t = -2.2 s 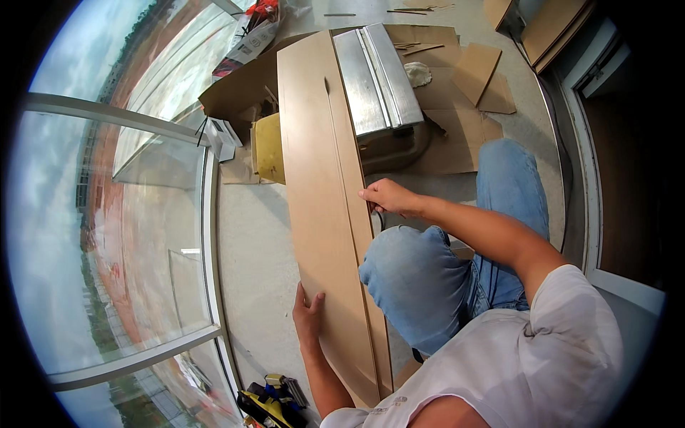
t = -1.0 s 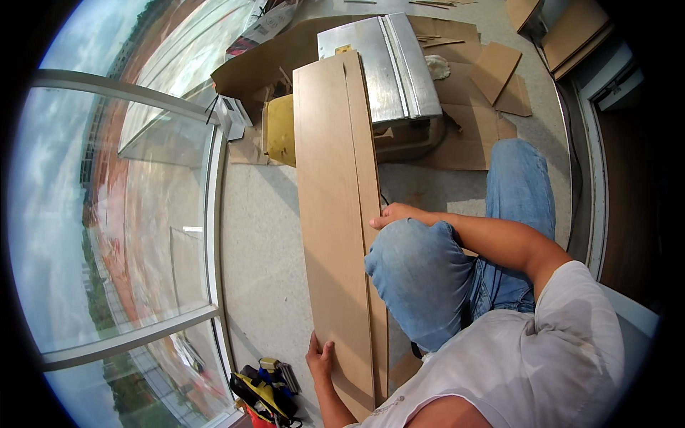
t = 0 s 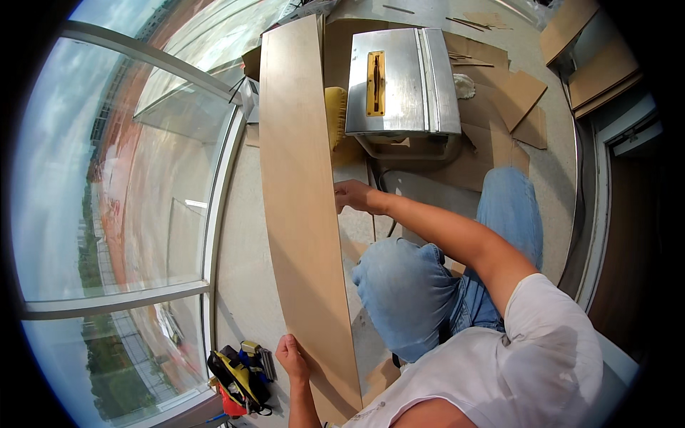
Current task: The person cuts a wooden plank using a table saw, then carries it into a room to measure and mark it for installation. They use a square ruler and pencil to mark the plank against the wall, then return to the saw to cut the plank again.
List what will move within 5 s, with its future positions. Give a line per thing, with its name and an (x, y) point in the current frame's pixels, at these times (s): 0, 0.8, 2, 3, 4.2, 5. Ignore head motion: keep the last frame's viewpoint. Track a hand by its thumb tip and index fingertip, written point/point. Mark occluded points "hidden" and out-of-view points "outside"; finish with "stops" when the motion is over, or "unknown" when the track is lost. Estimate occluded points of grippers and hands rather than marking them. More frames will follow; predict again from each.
wide light wooden plank: (302, 214) (311, 192) (361, 143) (507, 331) hidden hidden
left hand: (288, 336)/(297, 347) (294, 281)/(311, 284) (316, 283)/(322, 292) (398, 356)/(364, 351) unknown
right hand: (330, 199)/(326, 200) (467, 193)/(458, 190) (459, 94)/(457, 93) (605, 357)/(596, 370) unknown

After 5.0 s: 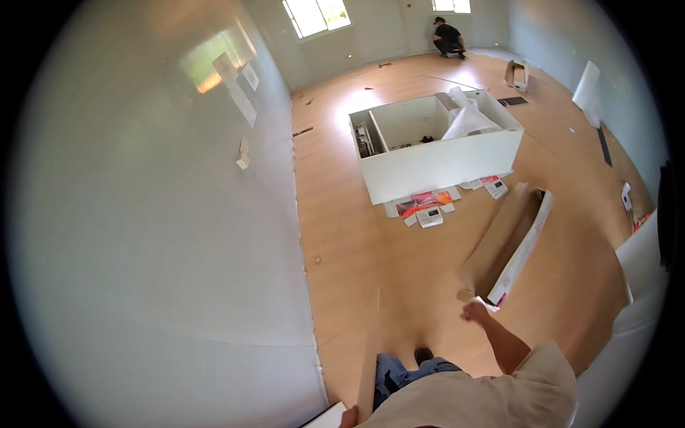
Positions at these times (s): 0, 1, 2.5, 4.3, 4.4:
wide light wooden plank: (369, 374) (316, 203) (293, 108) (317, 63) (317, 64)
left hand: (352, 399)/(353, 403) (297, 229)/(299, 237) (292, 110)/(291, 109) (303, 83)/(306, 86) (303, 85)/(306, 88)
right hand: (463, 308)/(462, 311) (406, 186)/(404, 190) (343, 76)/(344, 78) (323, 47)/(325, 49) (324, 46)/(325, 49)

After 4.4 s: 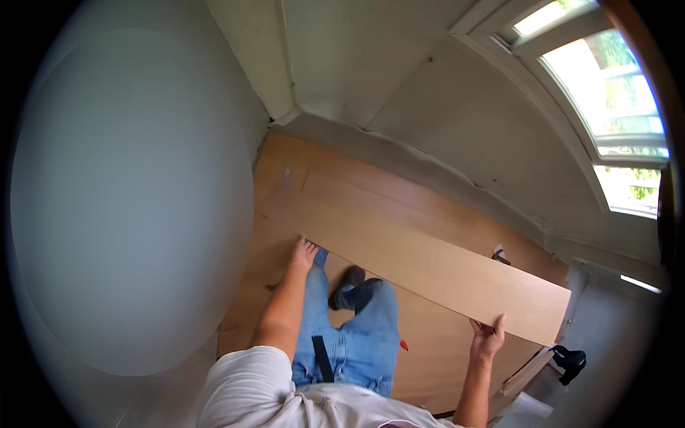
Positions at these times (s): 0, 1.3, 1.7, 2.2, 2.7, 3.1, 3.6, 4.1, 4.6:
wide light wooden plank: (412, 262) (354, 156) (351, 157) (346, 156) (345, 157) (343, 154) (340, 155) (344, 158) (350, 160)
red pencil: hidden (425, 198) (420, 197) (418, 177) (406, 163) (405, 163) (403, 165) (404, 164) (397, 170)
left hand: (302, 234)/(308, 238) (305, 153)/(307, 156) (303, 153)/(299, 157) (293, 152)/(274, 146) (293, 155)/(274, 147) (287, 156)/(275, 146) (284, 152)/(269, 143) (283, 154)/(269, 143) (280, 190)/(270, 181)
right hand: (500, 315)/(491, 304) (426, 192)/(424, 195) (423, 191)/(422, 195) (406, 177)/(412, 173) (395, 168)/(400, 160) (395, 167)/(398, 160) (393, 168)/(398, 161) (393, 168)/(398, 162) (386, 176)/(391, 168)

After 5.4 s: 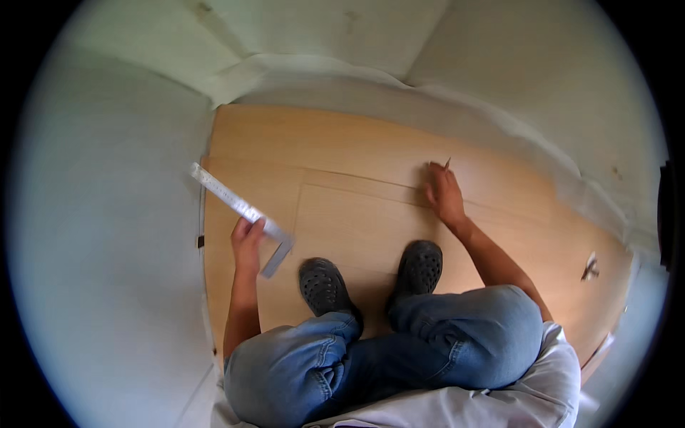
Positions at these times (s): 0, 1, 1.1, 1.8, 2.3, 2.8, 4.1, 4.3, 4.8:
metal square ruler: (248, 212) (275, 121) (265, 157) (264, 149) (248, 104) (246, 101) (256, 96) stops
red pencil: (446, 165) (318, 109) (317, 106) (322, 112) (293, 82) (282, 91) (271, 98) (273, 95) (276, 93)
left hand: (260, 221)/(259, 220) (275, 126)/(272, 117) (271, 102)/(267, 92) (273, 98)/(270, 87) (266, 126)/(258, 111) (265, 122)/(257, 109) (261, 122)/(252, 110) (258, 121)/(253, 106) (248, 100)/(245, 87)
right hand: (424, 186)/(426, 167) (316, 133)/(313, 117) (313, 130)/(311, 114) (311, 127)/(310, 113) (285, 98)/(282, 84) (274, 109)/(272, 92) (263, 114)/(269, 97) stops

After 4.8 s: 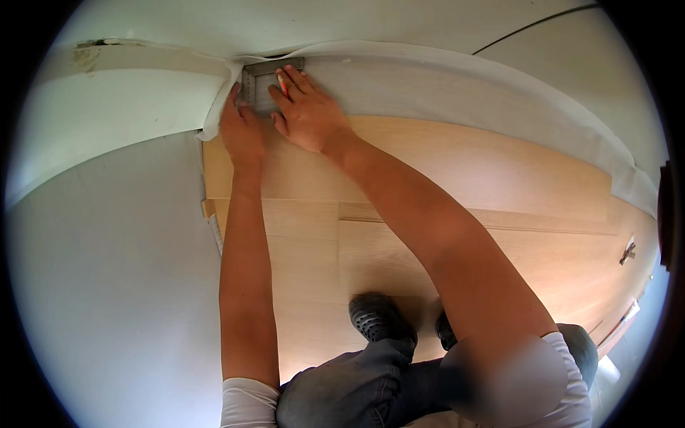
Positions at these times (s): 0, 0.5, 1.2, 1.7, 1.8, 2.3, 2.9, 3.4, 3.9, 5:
wide light wooden plank: (412, 163) (412, 163) (412, 163) (412, 163) (412, 163) (412, 163) (404, 150) (411, 147) (422, 155) (422, 155)
metal square ruler: (248, 96) (251, 124) (258, 139) (260, 139) (260, 138) (261, 144) (258, 148) (260, 139) (256, 124) (258, 125)
red pencil: (283, 83) (287, 82) (295, 74) (303, 69) (305, 67) (384, 114) (377, 121) (371, 118) (318, 77) (307, 73)
left hand: (244, 103)/(234, 85) (289, 140)/(265, 123) (302, 141)/(270, 128) (304, 139)/(273, 127) (304, 139)/(274, 127) (302, 138)/(275, 126) (298, 141)/(274, 127) stops
right hand: (275, 112)/(275, 86) (281, 108)/(277, 84) (288, 104)/(278, 81) (291, 103)/(278, 79) (293, 102)/(280, 78) (363, 161)/(354, 115) (378, 193)/(363, 119) (376, 189)/(359, 114) (314, 119)/(304, 89) (304, 105)/(294, 83)

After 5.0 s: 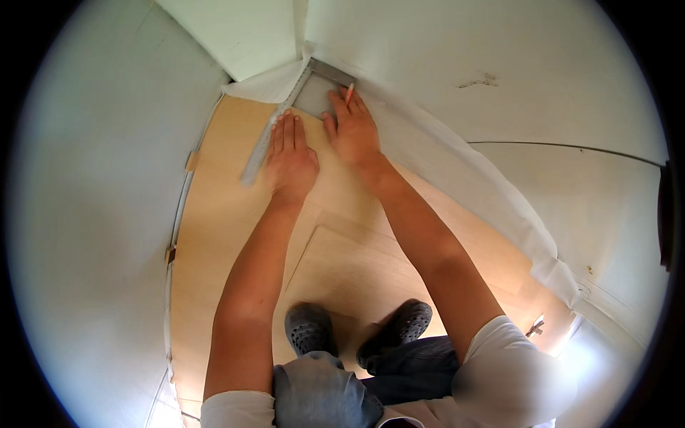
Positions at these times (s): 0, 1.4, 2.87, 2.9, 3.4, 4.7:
metal square ruler: (280, 110) (279, 112) (266, 104) (267, 104) (259, 112) (259, 130)
red pencil: (349, 93) (344, 67) (345, 132) (347, 129) (367, 131) (264, 80)
left hand: (302, 146)/(296, 118) (303, 148)/(296, 117) (285, 141)/(279, 116) (282, 140)/(277, 116) (289, 138)/(277, 112) (295, 141)/(283, 113)
right hand: (329, 116)/(334, 94) (325, 80)/(326, 68) (347, 152)/(356, 145) (341, 150)/(351, 143) (351, 140)/(361, 138) (251, 86)/(265, 94)

